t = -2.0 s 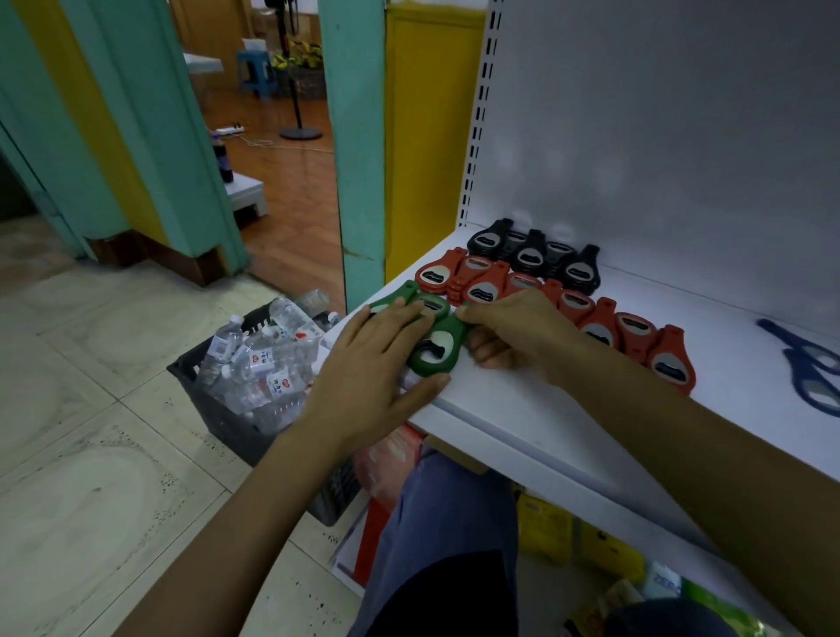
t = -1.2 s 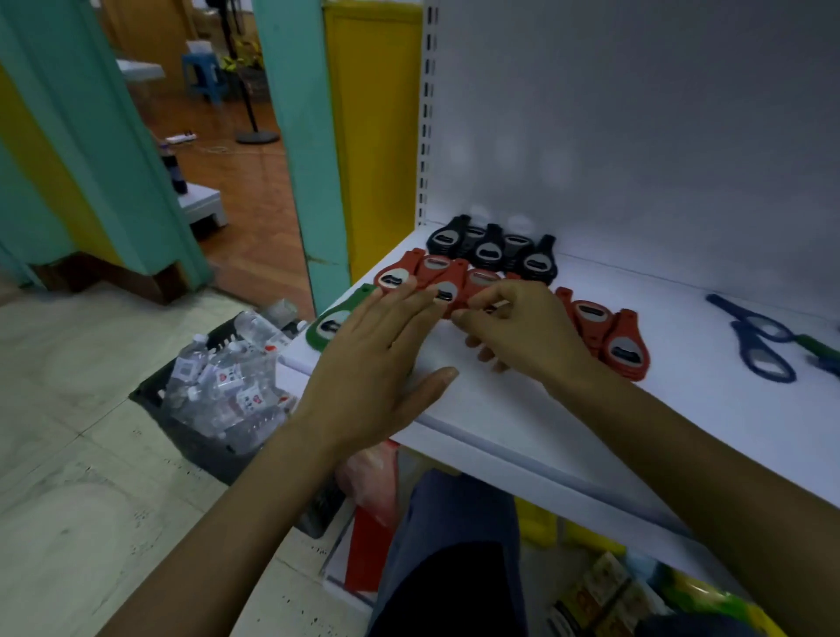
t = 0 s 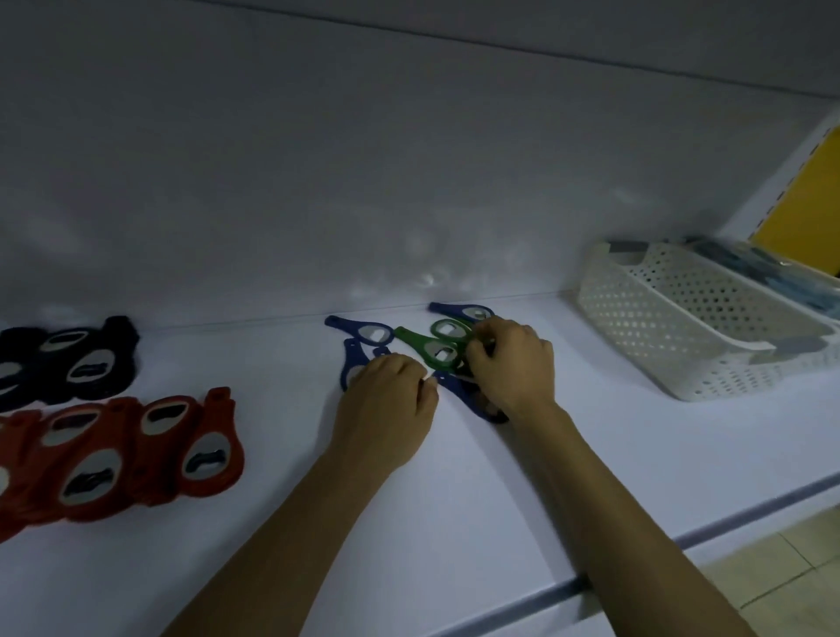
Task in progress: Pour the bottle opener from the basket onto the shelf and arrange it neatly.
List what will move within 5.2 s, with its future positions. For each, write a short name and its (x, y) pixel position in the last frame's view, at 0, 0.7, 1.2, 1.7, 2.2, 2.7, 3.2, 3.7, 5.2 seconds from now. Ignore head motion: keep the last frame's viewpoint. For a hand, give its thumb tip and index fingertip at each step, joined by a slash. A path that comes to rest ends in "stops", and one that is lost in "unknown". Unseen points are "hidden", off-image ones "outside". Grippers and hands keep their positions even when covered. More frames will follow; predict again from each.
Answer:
bunch of green bottle openers: (440, 347) (449, 348) (419, 338) (419, 340) (398, 332) (417, 348) (396, 340) (407, 352) (393, 338)
left hand: (426, 371)/(425, 370) (426, 372)/(415, 325) (413, 352)/(424, 336) (409, 356)/(412, 343) (401, 339)/(407, 339) (420, 362)/(416, 343) (401, 357)/(408, 350) (413, 349)/(428, 332) (410, 357)/(401, 326)
right hand: (478, 339)/(477, 343) (491, 349)/(490, 345) (519, 348)/(521, 341) (520, 357)/(540, 365) (504, 316)/(504, 312) (496, 339)/(498, 337) (498, 347)/(488, 338) (449, 366)/(418, 355) (469, 325)/(444, 306)

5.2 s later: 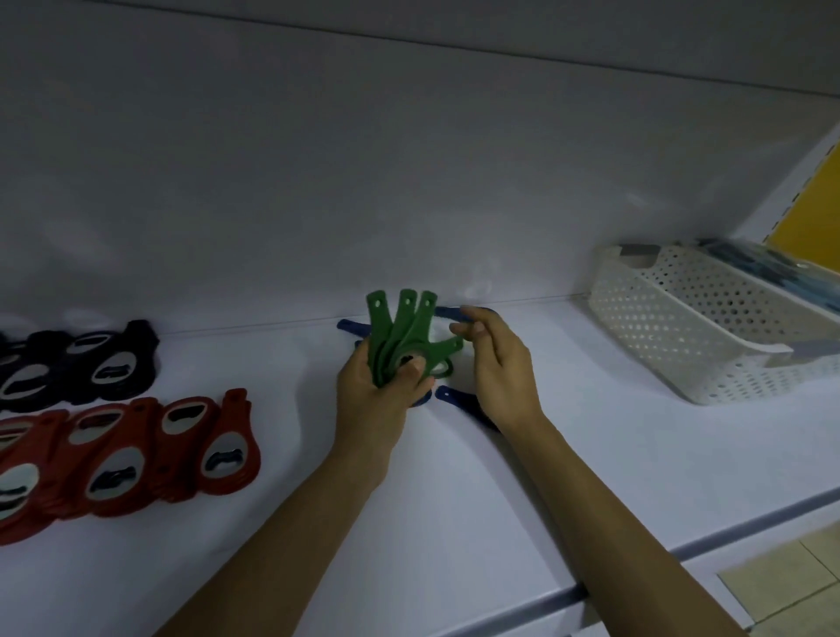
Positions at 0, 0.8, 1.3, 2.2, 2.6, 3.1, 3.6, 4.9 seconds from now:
bunch of green bottle openers: (404, 341) (393, 333) (416, 330) (314, 337) (125, 460) outside outside outside
left hand: (422, 360)/(413, 330) (394, 335)/(399, 330) (431, 346)/(427, 313) (275, 358)/(334, 349) (80, 487)/(128, 429) outside outside outside
right hand: (480, 329)/(455, 310) (415, 351)/(413, 359) (444, 326)/(428, 330) (235, 328)/(261, 351) (44, 414)/(50, 430) outside outside outside

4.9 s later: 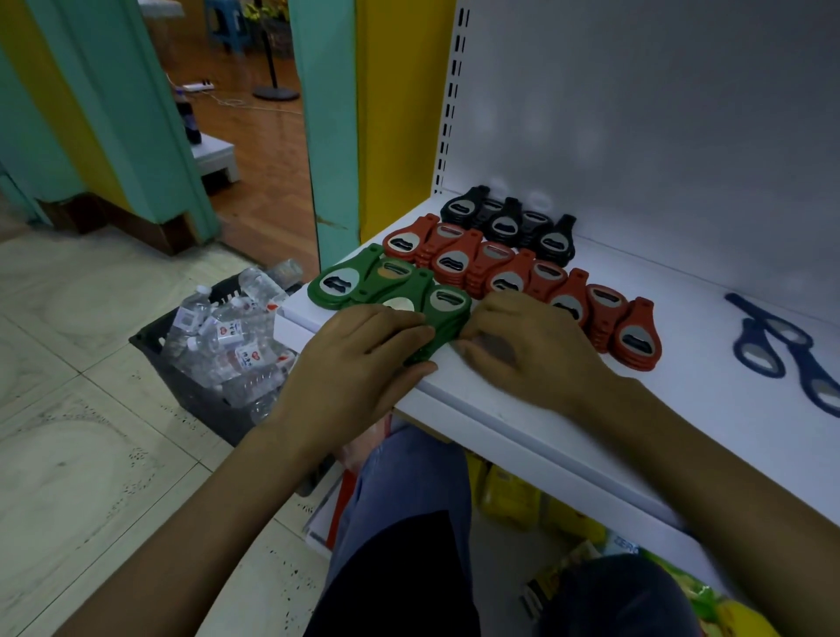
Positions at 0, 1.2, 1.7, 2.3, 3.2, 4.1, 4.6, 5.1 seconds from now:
single green bottle opener: outside outside outside outside (445, 297) (424, 305) (415, 309) (415, 309)
bunch of blue bottle openers: (790, 353) (790, 353) (790, 353) (790, 353) (790, 353) (790, 353) (790, 353) outside
left hand: (428, 355)/(419, 327) outside outside outside (442, 334)/(418, 312) (481, 319)/(470, 290) (835, 400)/outside outside
right hand: (462, 344)/(464, 344) outside outside outside (473, 287)/(471, 296) (498, 266)/(495, 288) outside outside

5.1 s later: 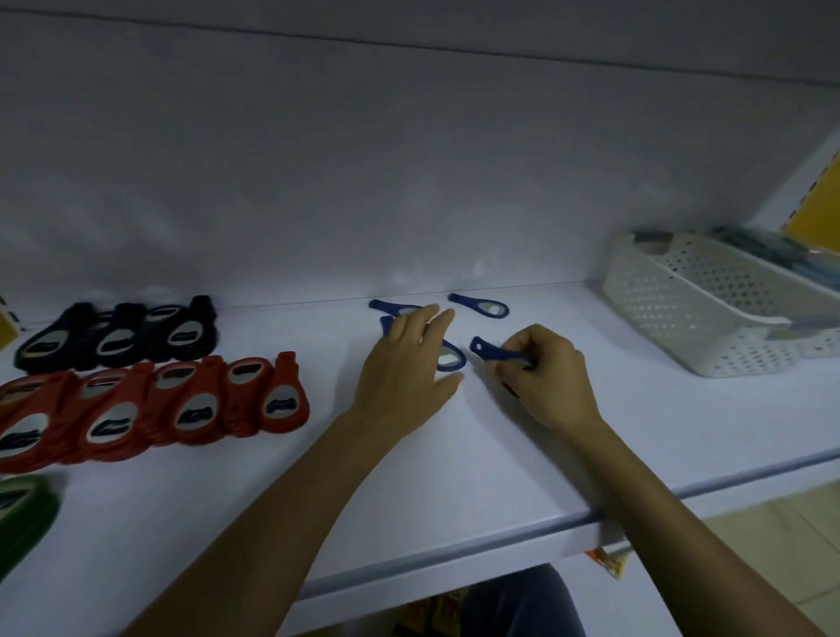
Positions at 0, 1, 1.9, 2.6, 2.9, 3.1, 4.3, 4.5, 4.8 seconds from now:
bunch of blue bottle openers: (491, 351) (373, 312) (377, 312) (384, 306) (353, 307) (349, 308) (354, 303) (396, 302) (416, 315)
left hand: (459, 369)/(450, 307) (385, 311)/(391, 306) (390, 323)/(390, 309) (401, 308)/(392, 303) (364, 314)/(360, 301) (361, 317)/(358, 301) (375, 307)/(357, 294) (409, 327)/(400, 302) (416, 341)/(415, 325)
right hand: (499, 363)/(508, 362) (446, 329)/(443, 334) (476, 318)/(489, 321) (410, 314)/(396, 324) (389, 349)/(407, 354) (404, 332)/(410, 346) (402, 326)/(383, 327) (389, 312)/(396, 304) (395, 315)/(400, 298)

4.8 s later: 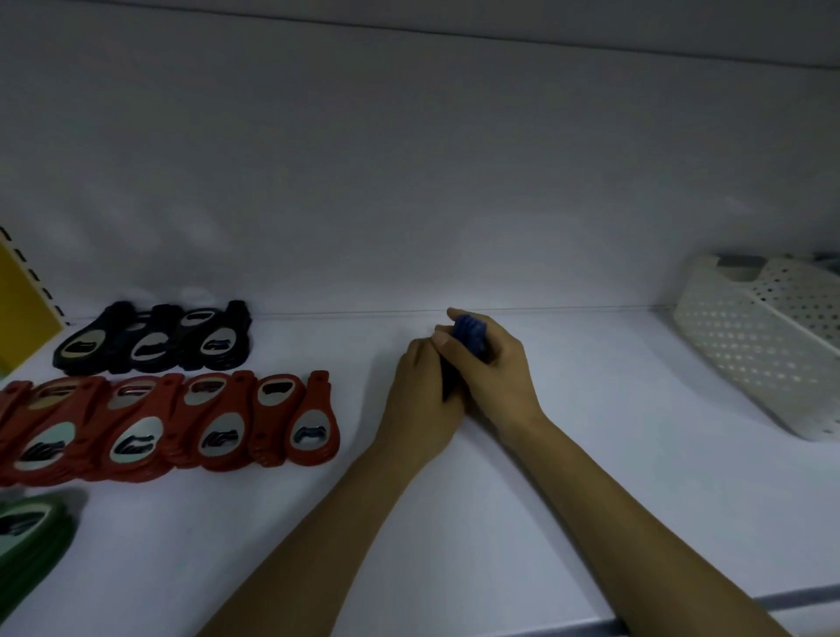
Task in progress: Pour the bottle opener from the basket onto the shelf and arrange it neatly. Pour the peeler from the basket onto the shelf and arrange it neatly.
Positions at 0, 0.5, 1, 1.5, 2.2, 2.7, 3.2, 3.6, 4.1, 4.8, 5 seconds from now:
bunch of blue bottle openers: (463, 344) (415, 293) (288, 289) (282, 318) (287, 338) stops
white perforated basket with gray handles: (769, 341) (769, 341) (769, 341) (769, 341) (769, 341) (769, 341) (799, 362) (778, 361) (794, 354) (782, 385) (798, 382)
pile of wrapped blue and pink peelers: outside outside outside outside outside outside outside outside outside (790, 268) (787, 297)
left hand: (459, 368)/(458, 349) (419, 321)/(414, 297) (261, 323)/(205, 271) (290, 377)/(278, 348) (541, 425)/(536, 346) outside outside/(826, 400) (837, 334)/(776, 294) (834, 313)/(764, 294) (819, 273)/(802, 311) outside/(838, 337)
right hand: (438, 339)/(444, 319) (403, 284)/(393, 297) (294, 280)/(297, 281) (286, 333)/(308, 330) (547, 387)/(593, 309) outside outside outside outside outside outside

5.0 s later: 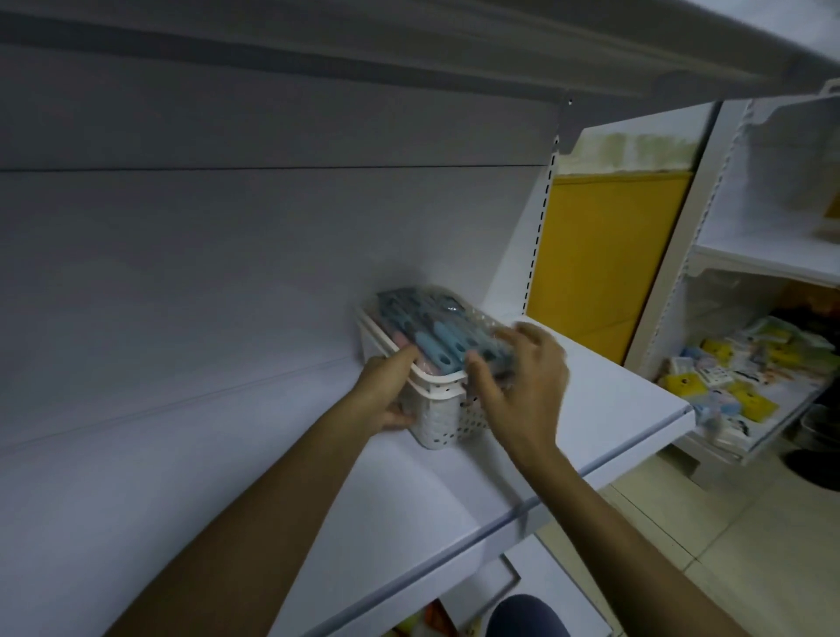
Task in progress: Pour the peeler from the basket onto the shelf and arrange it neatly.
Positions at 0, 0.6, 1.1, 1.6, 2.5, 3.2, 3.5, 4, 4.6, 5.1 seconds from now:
white perforated basket with gray handles: (433, 401) (423, 336) (358, 309) (493, 344) (528, 343) stops
second white perforated basket: (433, 368) (393, 347) (338, 337) (463, 333) (535, 314) stops
pile of wrapped blue and pink peelers: (436, 328) (348, 393) (321, 439) (337, 394) (347, 392) (337, 402) (327, 407) (335, 407) stops
pink peeler in clear wrapper: hidden hidden hidden (319, 379) (319, 379) (319, 379) (319, 379) (302, 394) (283, 358) (303, 399)
left hand: (426, 349)/(427, 363) (365, 338)/(396, 363) (306, 360)/(308, 355) (427, 404)/(438, 373) (438, 411)/(435, 384) (281, 441)/(265, 421) (253, 434)/(246, 417) (204, 442)/(213, 429) (225, 418)/(238, 405) (296, 365)/(306, 363)
right hand: (471, 348)/(498, 331) (370, 404)/(435, 319) (345, 417)/(352, 322) (492, 337)/(552, 302) (542, 320)/(600, 334) (360, 406)/(363, 373) (344, 413)/(359, 375) (227, 443)/(231, 407) (304, 367)/(314, 364) (353, 349)/(376, 356)

